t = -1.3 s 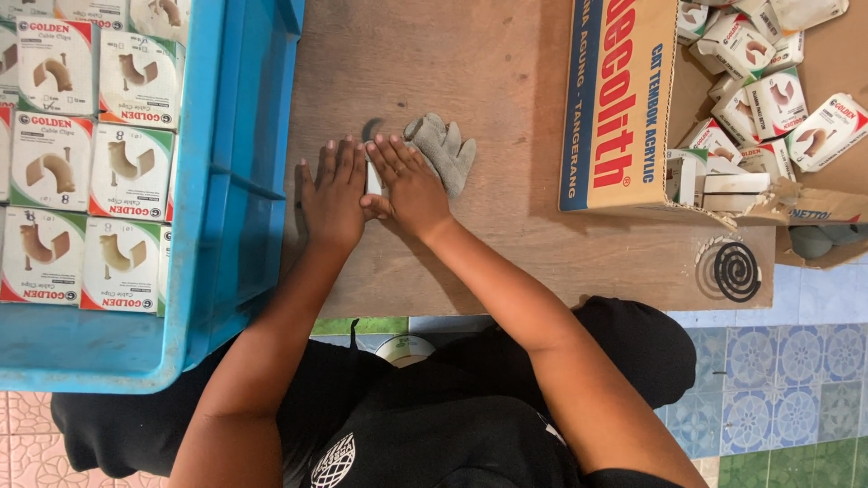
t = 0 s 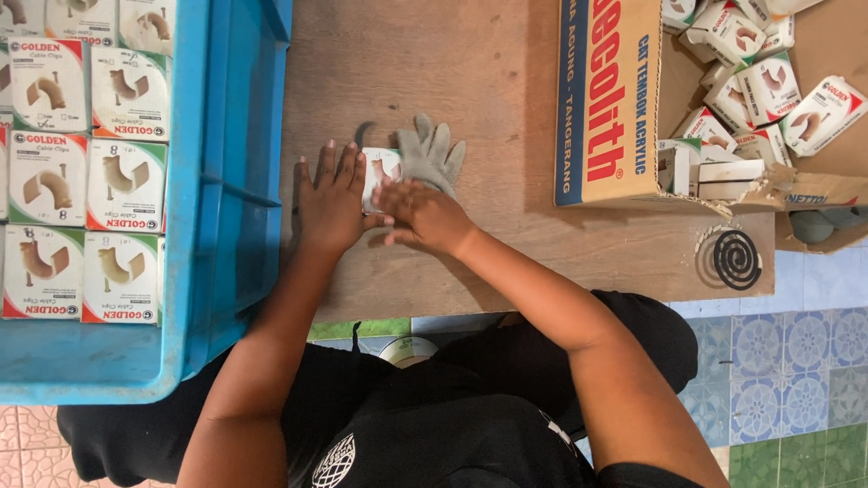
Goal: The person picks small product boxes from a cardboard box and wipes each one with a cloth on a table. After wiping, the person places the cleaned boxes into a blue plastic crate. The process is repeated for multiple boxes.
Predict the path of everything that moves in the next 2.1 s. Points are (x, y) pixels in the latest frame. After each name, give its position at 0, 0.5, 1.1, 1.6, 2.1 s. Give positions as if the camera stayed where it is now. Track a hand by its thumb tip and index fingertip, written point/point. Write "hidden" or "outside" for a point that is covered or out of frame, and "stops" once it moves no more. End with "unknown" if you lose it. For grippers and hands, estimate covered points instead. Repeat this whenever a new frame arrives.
right hand: (383, 245)/(376, 202) (367, 227)/(370, 172) (360, 201)/(368, 149) (358, 195)/(367, 147) (380, 212)/(389, 158)

